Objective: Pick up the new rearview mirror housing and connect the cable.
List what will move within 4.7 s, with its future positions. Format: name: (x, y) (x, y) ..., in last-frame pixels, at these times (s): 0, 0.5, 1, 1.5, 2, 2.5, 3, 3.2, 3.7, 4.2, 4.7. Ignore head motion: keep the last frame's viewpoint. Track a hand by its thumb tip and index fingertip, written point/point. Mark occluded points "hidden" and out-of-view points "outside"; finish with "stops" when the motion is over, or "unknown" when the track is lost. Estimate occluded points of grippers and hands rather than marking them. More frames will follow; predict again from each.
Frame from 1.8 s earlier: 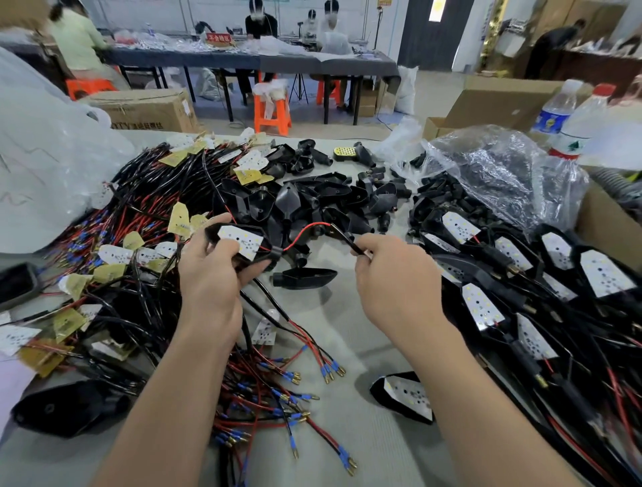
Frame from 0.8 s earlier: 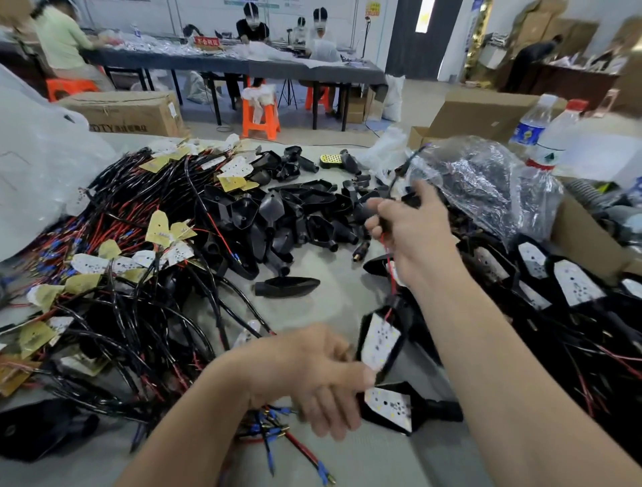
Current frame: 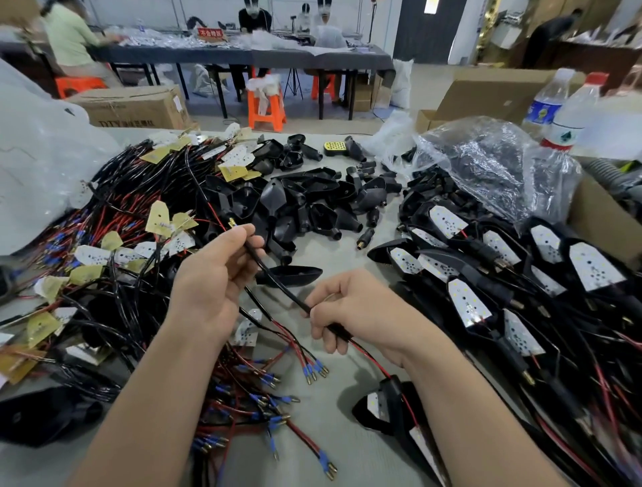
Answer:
black mirror housing with white LED board and cable: (411, 427) (405, 354) (356, 341) (344, 376) (320, 414) outside outside outside outside outside outside
black stem connector with brass thread: hidden hidden hidden hidden hidden (348, 231) (359, 287) (363, 282) (355, 278) (365, 261) (358, 263)
left hand: (239, 233)/(252, 230) (179, 227)/(189, 227) (286, 259)/(290, 250) (260, 236)/(261, 228) (265, 206)/(288, 223) (322, 309)/(324, 317) (335, 315)/(339, 307) (318, 314)/(325, 303) (313, 295)/(323, 293) stops
right hand: (320, 326)/(309, 314) (346, 325)/(339, 333) (330, 292)/(323, 285) (293, 310)/(298, 326) (364, 235)/(358, 238) (358, 225)/(349, 229) (363, 292)/(359, 275) (366, 288)/(363, 270) (360, 277)/(356, 270) (368, 261)/(361, 246) (362, 269)/(350, 250)

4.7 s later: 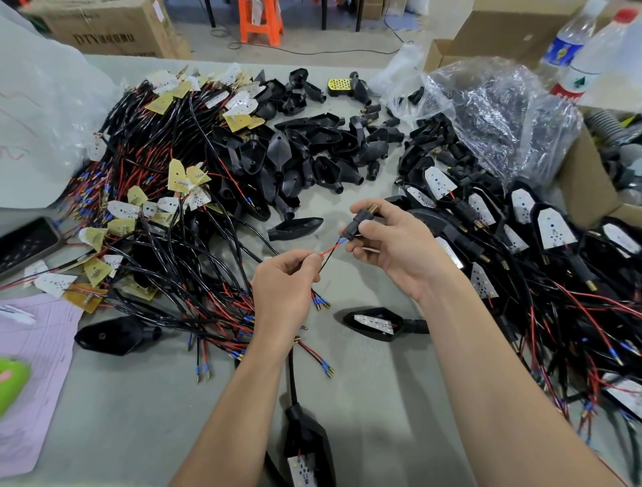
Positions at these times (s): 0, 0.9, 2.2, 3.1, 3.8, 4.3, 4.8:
black mirror housing with white LED board and cable: (307, 452) (310, 458) (308, 466) (316, 462) (316, 448) (317, 451) (314, 445)
black stem connector with brass thread: (357, 224) (362, 226) (327, 258) (319, 267) (312, 252) (323, 259) (330, 261)
left hand: (316, 252)/(324, 253) (339, 272)/(339, 264) (333, 274)/(331, 240) (309, 242)/(324, 257) (291, 237)/(298, 234) (303, 237)/(309, 239) (312, 243)/(317, 241)
right hand: (360, 229)/(350, 213) (365, 233)/(363, 221) (376, 247)/(372, 250) (345, 269)/(320, 258) (348, 249)/(365, 286) (374, 240)/(372, 274) (371, 256)/(375, 290)

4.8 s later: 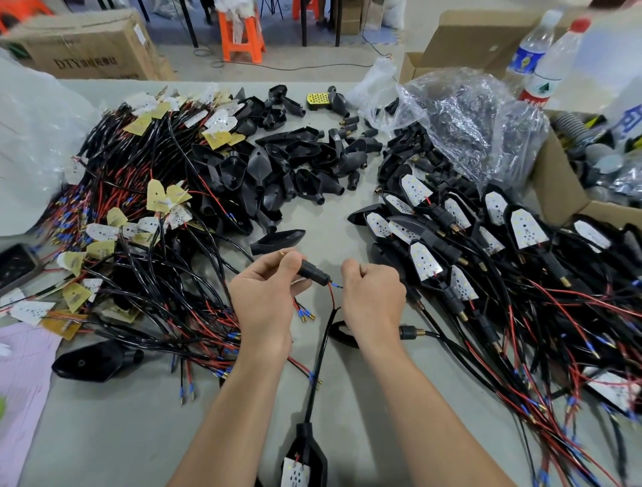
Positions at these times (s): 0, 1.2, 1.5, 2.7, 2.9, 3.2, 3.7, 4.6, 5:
black mirror housing with white LED board and cable: (303, 462) (300, 470) (298, 472) (309, 478) (308, 473) (311, 471) (312, 473) (320, 442) (324, 440)
black stem connector with brass thread: (312, 272) (304, 278) (298, 271) (303, 273) (290, 268) (305, 277) (305, 282) (290, 271) (303, 271)
left hand: (293, 255)/(298, 254) (282, 259)/(283, 264) (275, 253)/(279, 257) (284, 252)/(293, 255) (271, 244)/(278, 251) (287, 256)/(294, 256) (302, 251)/(317, 257) (272, 207)/(293, 222) (301, 247)/(307, 233)
right hand: (353, 265)/(358, 299) (323, 289)/(322, 296) (320, 284)/(315, 299) (328, 282)/(320, 288) (316, 286)/(309, 285) (327, 284)/(318, 291) (304, 292)/(298, 274) (304, 307)/(296, 305) (314, 306)/(302, 281)

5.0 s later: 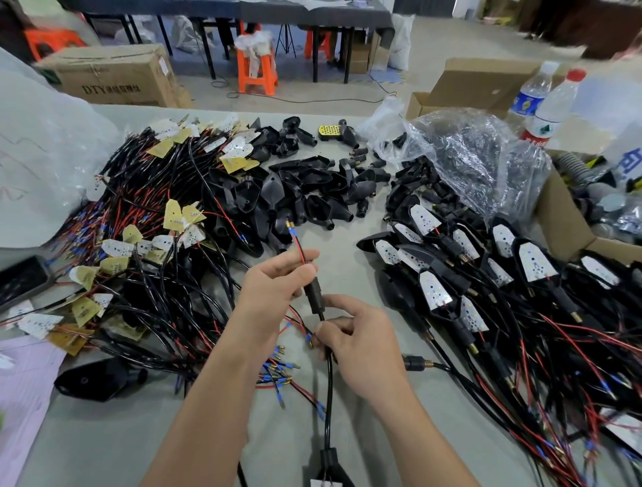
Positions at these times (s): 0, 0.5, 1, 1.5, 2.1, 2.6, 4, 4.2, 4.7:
black mirror housing with white LED board and cable: (330, 474) (349, 465) (345, 439) (325, 336) (314, 311) (304, 312) (304, 322) stops
black stem connector with brass thread: (313, 294) (316, 303) (312, 318) (365, 277) (369, 294) (354, 301) (358, 320) (353, 324) (349, 323)
left hand: (312, 270)/(319, 256) (314, 278)/(320, 267) (296, 248)/(303, 243) (339, 294)/(334, 267) (311, 296)/(319, 298) (306, 288)/(306, 297) (308, 297)/(306, 306) stops
right hand: (323, 330)/(312, 304) (319, 326)/(321, 295) (308, 328)/(303, 322) (348, 290)/(346, 281) (353, 305)/(354, 296) (363, 291)/(364, 296) (358, 297)/(367, 319) (351, 299)/(359, 319) (341, 302)/(348, 322)

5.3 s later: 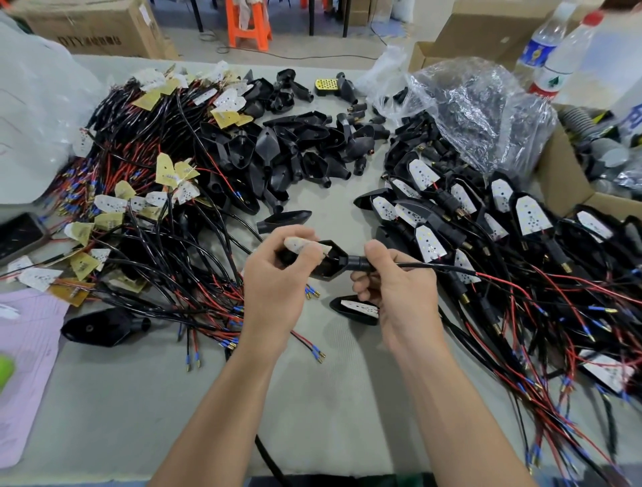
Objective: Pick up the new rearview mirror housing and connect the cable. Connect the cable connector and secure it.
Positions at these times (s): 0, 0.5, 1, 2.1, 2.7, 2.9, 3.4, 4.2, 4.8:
black mirror housing with white LED board and cable: (317, 258) (318, 265) (342, 276) (410, 274) (390, 290) stops
black stem connector with brass thread: (362, 264) (360, 265) (382, 276) hidden (436, 312) (436, 312) hidden hidden hidden
black mirror housing with white LED board, stem and cable: (357, 308) (357, 308) (357, 308) (410, 298) (404, 270) (404, 270) hidden hidden hidden
black plastic mirror housing shell: (285, 220) (285, 220) (285, 220) (285, 220) (285, 220) (285, 220) (287, 218) (336, 254) (343, 268)
cable with yellow-backed LED board: hidden hidden hidden hidden (259, 235) (255, 187) (379, 146) (437, 154) (412, 214)
left hand: (316, 245)/(317, 235) (302, 238)/(307, 231) (328, 255)/(336, 252) (398, 279)/(393, 236) (246, 242)/(254, 230) (252, 242)/(253, 235) (270, 223)/(275, 205) (314, 273)/(314, 229) (325, 273)/(312, 254)
right hand: (367, 244)/(363, 264) (369, 249)/(368, 265) (396, 251)/(363, 298) (413, 307)/(405, 283) (259, 241)/(261, 240) (287, 202)/(277, 201) (361, 214)/(356, 210) (388, 216)/(381, 214) (352, 245)/(352, 253)

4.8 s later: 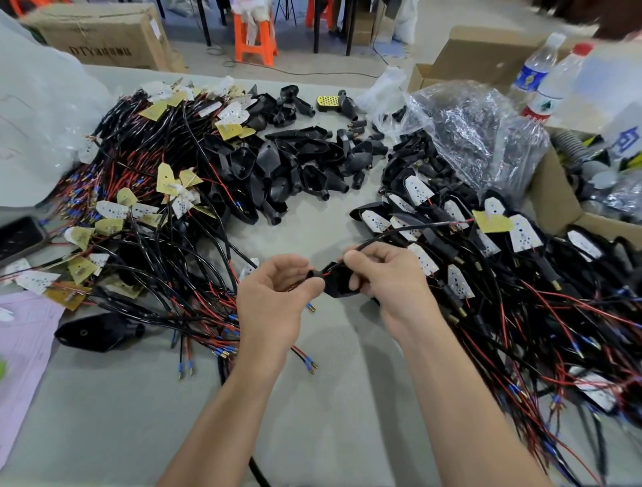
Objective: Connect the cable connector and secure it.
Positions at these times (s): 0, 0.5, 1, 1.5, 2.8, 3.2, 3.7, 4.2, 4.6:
black plastic mirror housing shell: (338, 279) (331, 274) (352, 257) (352, 265) (357, 270) (367, 275) (369, 286) (356, 315) (346, 316)
cable with yellow-backed LED board: (406, 229) (374, 253) (305, 252) (291, 248) (307, 267) (310, 268) (300, 281) (304, 291) (275, 299)
left hand: (320, 283)/(308, 264) (292, 279)/(294, 268) (230, 265)/(226, 254) (205, 267)/(199, 259) (332, 272)/(347, 262) (337, 272)/(348, 249) (328, 279)/(336, 273) (325, 292)/(330, 300) (322, 323)/(348, 280)
right hand: (347, 257)/(347, 264) (330, 288)/(323, 252) (361, 260)/(360, 246) (352, 280)/(358, 257) (386, 280)/(388, 276) (393, 279)/(368, 270) (386, 287)/(380, 282) (374, 304)/(367, 311) (363, 312)/(356, 309)

